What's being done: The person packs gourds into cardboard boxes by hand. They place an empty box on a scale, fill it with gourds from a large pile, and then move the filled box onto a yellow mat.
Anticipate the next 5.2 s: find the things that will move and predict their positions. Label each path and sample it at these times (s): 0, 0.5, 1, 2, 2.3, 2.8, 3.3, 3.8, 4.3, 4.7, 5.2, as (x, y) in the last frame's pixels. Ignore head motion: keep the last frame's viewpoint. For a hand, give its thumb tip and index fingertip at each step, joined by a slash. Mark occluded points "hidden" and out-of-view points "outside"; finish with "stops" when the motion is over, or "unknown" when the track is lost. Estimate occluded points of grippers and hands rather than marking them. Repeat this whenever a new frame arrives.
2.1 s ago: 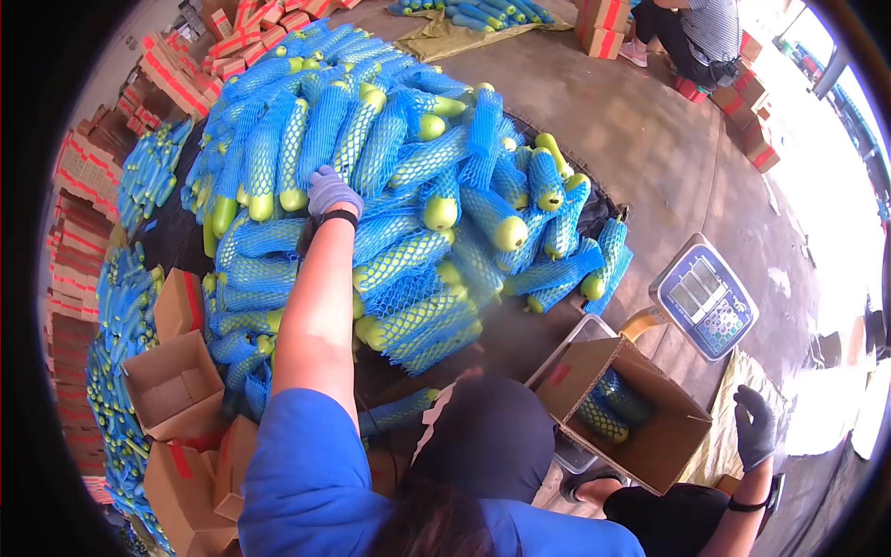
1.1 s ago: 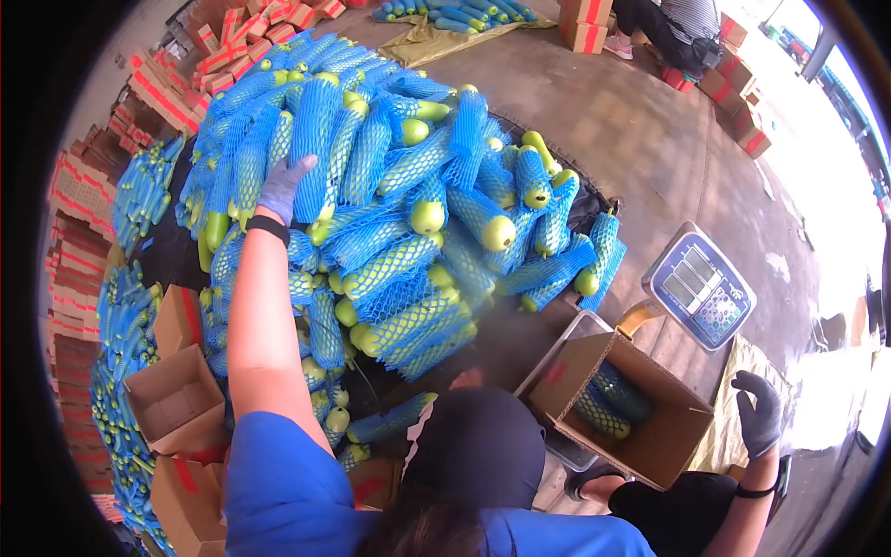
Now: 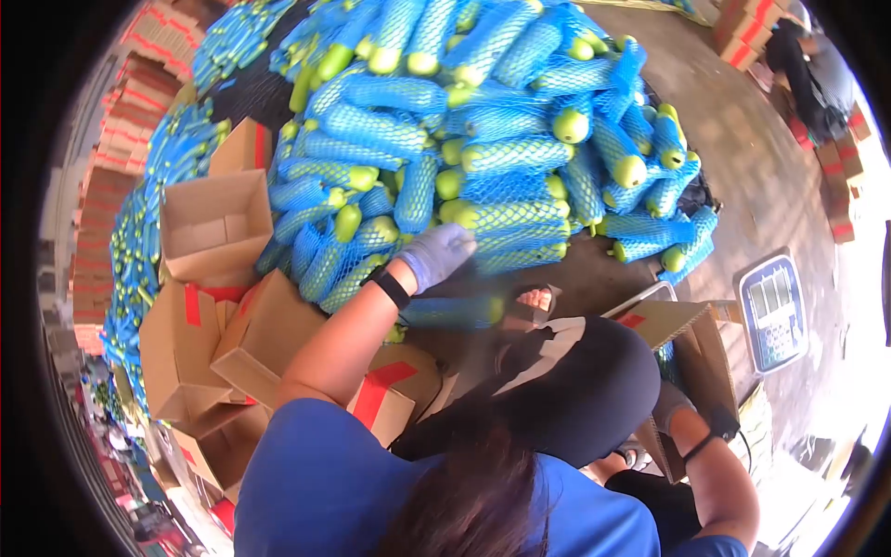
gourd in blue foam net: (670, 379) (653, 384) (640, 388) (640, 388) (640, 388) (640, 388) (640, 388) (640, 388) (644, 380) (656, 405) (681, 415)
gourd in blue foam net: (373, 131) (376, 131) (396, 146) (689, 412) (669, 393) (666, 373) stops
left hand: (473, 245)/(466, 242) (357, 144)/(373, 116) (378, 159)/(388, 123) (673, 419)/(700, 389) (656, 396)/(688, 377) (711, 333)/(693, 310) (679, 328)/(641, 307) (712, 306)/(680, 297) (599, 257)/(587, 272) (533, 279)/(531, 284) (430, 292)/(423, 288)
right hand: (636, 410)/(649, 382) (709, 417)/(719, 385) (723, 435)/(732, 413) (749, 496)/(766, 474) (745, 495)/(764, 469) (748, 481)/(763, 454) (716, 461)/(707, 470) (714, 457)/(718, 450) (625, 381)/(633, 344) (613, 368)/(607, 334) (648, 386)/(644, 368)

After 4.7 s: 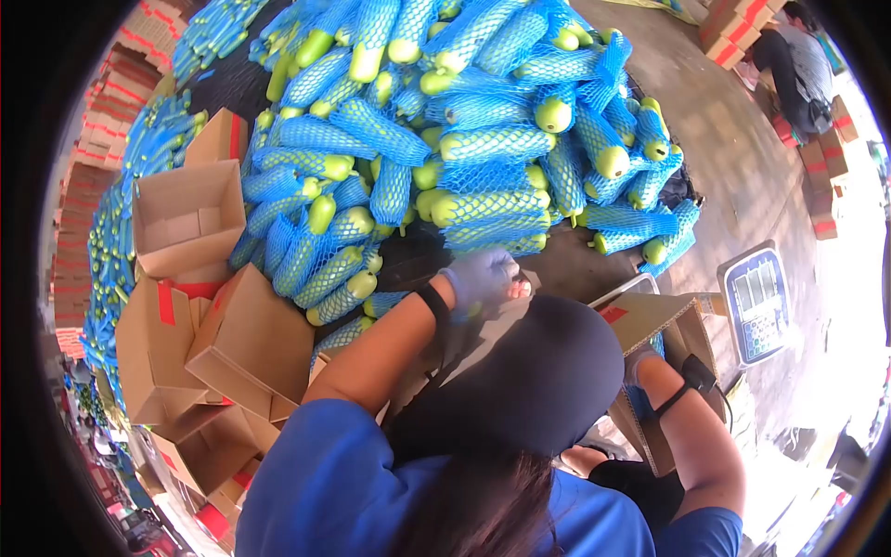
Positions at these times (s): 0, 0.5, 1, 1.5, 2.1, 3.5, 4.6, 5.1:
gourd in blue foam net: (640, 397) (667, 407) (701, 419) (772, 423) (768, 422) (747, 416) (773, 404) (759, 409)
gourd in blue foam net: (329, 276) (329, 276) (331, 272) (338, 281) (292, 281) (418, 264) (427, 274) (427, 274)
left hand: (514, 270)/(512, 275) (407, 284)/(400, 281) (330, 291)/(320, 264) (339, 299)/(326, 271) (276, 277)/(309, 243) (407, 296)/(404, 248) (405, 196)/(372, 185) (406, 192)/(377, 187)
right hand: (596, 361)/(589, 327) (633, 379)/(627, 360) (701, 438)/(732, 387) (790, 477)/(789, 459) (782, 478)/(777, 466) (802, 452)/(815, 408) (790, 459)/(788, 437) (784, 464)/(783, 442)

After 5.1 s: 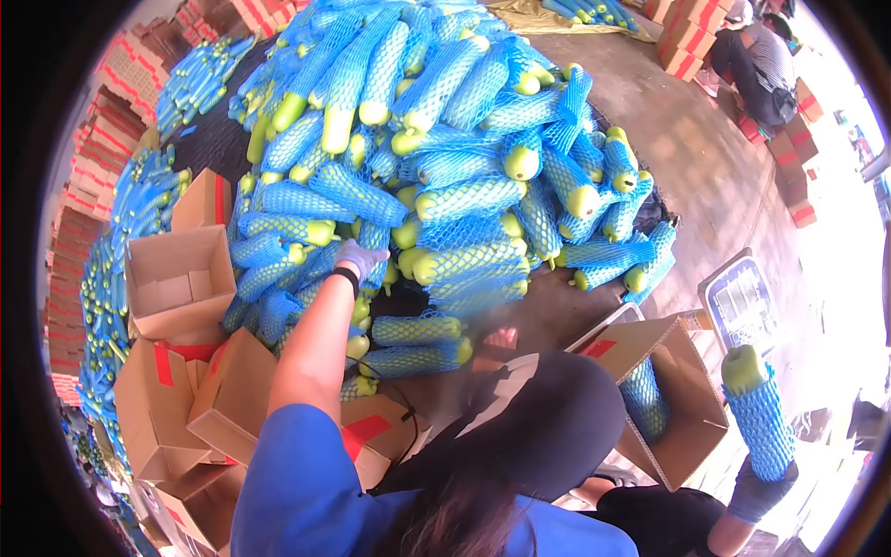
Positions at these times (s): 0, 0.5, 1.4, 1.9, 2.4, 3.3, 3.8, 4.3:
gourd in blue foam net: (757, 412) (759, 414) (752, 412) (766, 432) (773, 451) (755, 470) (740, 428) (440, 308)
gourd in blue foam net: (525, 111) (525, 111) (533, 108) (580, 168) (642, 417) (620, 408) stops
left hand: (387, 252)/(359, 248) (389, 171)/(368, 179) (537, 128)/(516, 104) (613, 159)/(608, 169) (647, 424)/(673, 400) (716, 415)/(725, 375) (689, 401)/(730, 375) (402, 332)/(410, 296)
right hand: (790, 458)/(786, 438) (789, 457)/(786, 433) (792, 458)/(788, 428) (801, 482)/(801, 447) (788, 526)/(792, 495) (780, 524)/(783, 496) (785, 486)/(777, 434) (756, 456)/(750, 447)

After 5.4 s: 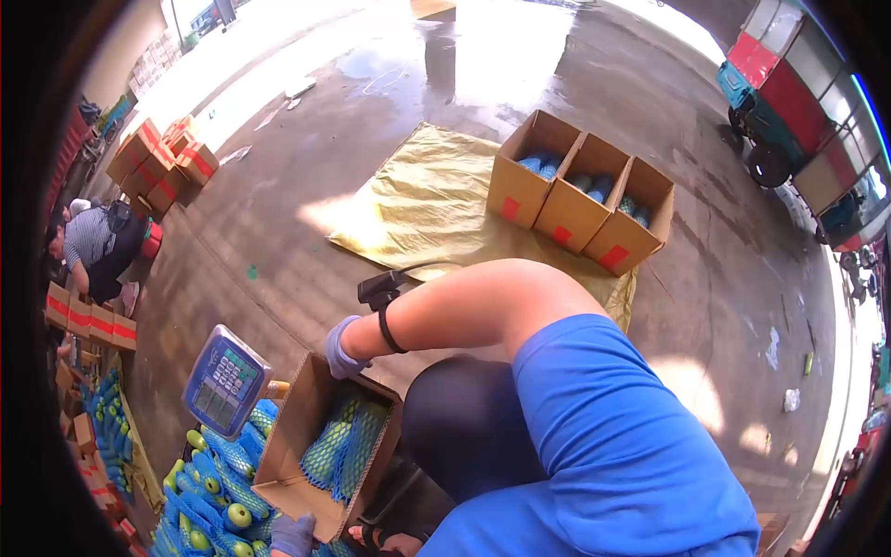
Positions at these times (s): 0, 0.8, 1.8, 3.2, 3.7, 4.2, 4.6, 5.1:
cardboard box with red tape: (327, 446) (586, 280) (610, 283) hidden hidden hidden hidden hidden
cardboard box with red tape: hidden hidden hidden outside hidden (260, 523) (304, 472) (302, 469)
gourd in blue foam net: (331, 439) (568, 285) hidden hidden hidden hidden hidden hidden
gourd in blue foam net: (359, 450) (593, 296) hidden hidden hidden hidden hidden hidden
left hand: (305, 516)/(306, 514) (536, 333)/(539, 331) outside outside outside (305, 545)/(297, 534) outside outside
right hand: (355, 371)/(360, 368) (617, 224)/(616, 223) (623, 233)/(641, 222) (247, 468)/(241, 459) (234, 556)/(208, 527) (266, 458)/(246, 436) (320, 423)/(304, 410) (273, 427)/(243, 389)

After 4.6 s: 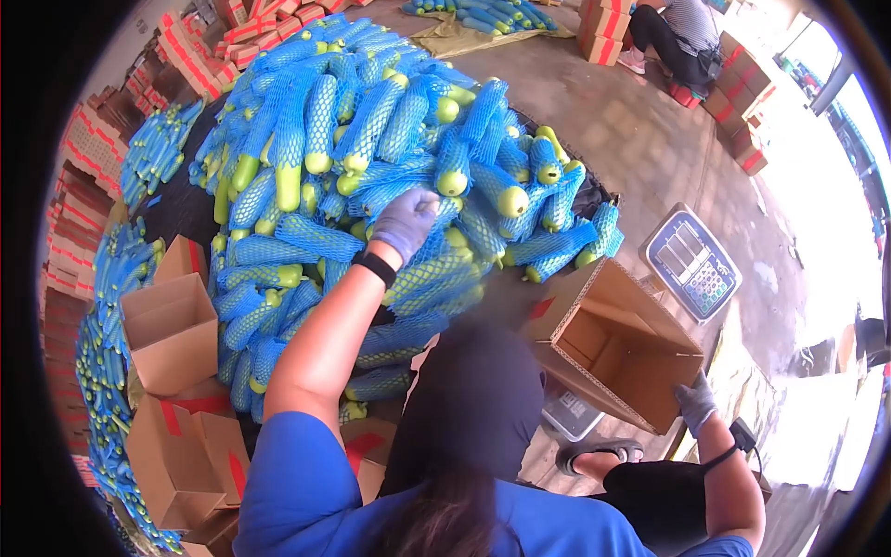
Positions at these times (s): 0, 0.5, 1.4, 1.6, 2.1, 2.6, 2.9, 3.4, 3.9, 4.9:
cardboard box with red tape: (615, 344) (632, 353) (632, 353) (632, 353) (632, 353) (632, 353) (632, 353) (632, 353) (637, 354) (619, 351)
gourd in blue foam net: (405, 121) (413, 112) (643, 362) (628, 362) (616, 345) stops
gourd in blue foam net: hidden hidden hidden hidden hidden (433, 174) (457, 144) (630, 354) (604, 369) (598, 368)
left hand: (441, 208)/(436, 202) (422, 143)/(393, 116) (615, 364)/(625, 343) (608, 361)/(614, 347) (664, 318)/(650, 322) (471, 182)/(453, 146) (435, 142)/(437, 152) (629, 342)/(639, 324) (590, 334)/(574, 336) (435, 242)/(427, 205)
right hand: (673, 383)/(679, 364) (697, 354)/(719, 322) (704, 348)/(722, 320) (702, 374)/(721, 355) (695, 388)/(703, 376) (703, 367)/(709, 358) (713, 363)/(722, 346) (642, 397)/(643, 340) (620, 395)/(617, 366) (650, 389)/(644, 362)

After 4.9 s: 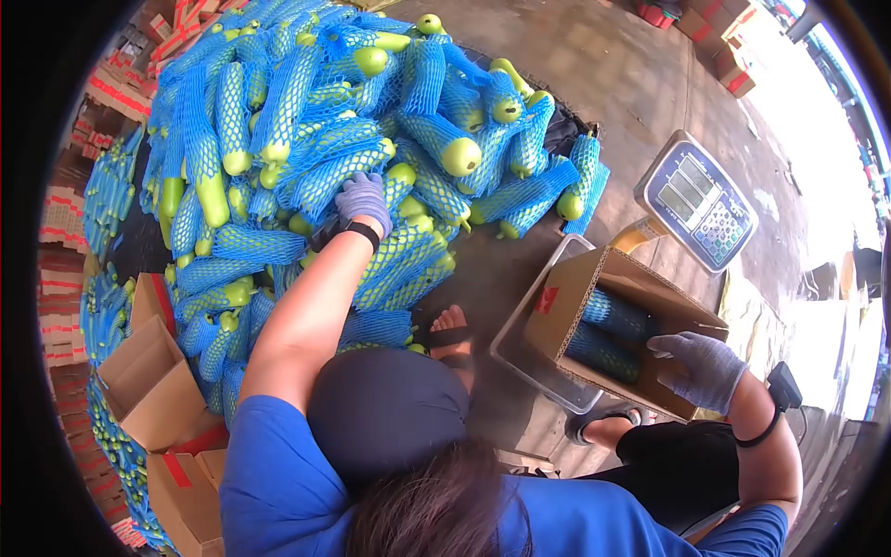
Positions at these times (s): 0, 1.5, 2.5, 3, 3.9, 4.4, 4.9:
gourd in blue foam net: (373, 205) (609, 362) (613, 311) (603, 325) stops
gourd in blue foam net: (288, 100) (288, 100) (290, 101) (294, 100) (652, 328) (609, 333) (619, 325)
left hand: (384, 217)/(367, 176) (598, 270)/(612, 295) (336, 131)/(306, 112) (300, 117)/(306, 117) (584, 271)/(569, 234) (564, 258)/(562, 231) (567, 267)/(562, 235)
right hand: (666, 379)/(656, 345) (642, 370)/(645, 315) (625, 341)/(645, 296) (666, 353)/(668, 323) (667, 374)/(661, 329) (617, 371)/(620, 325) (621, 360)/(621, 322)

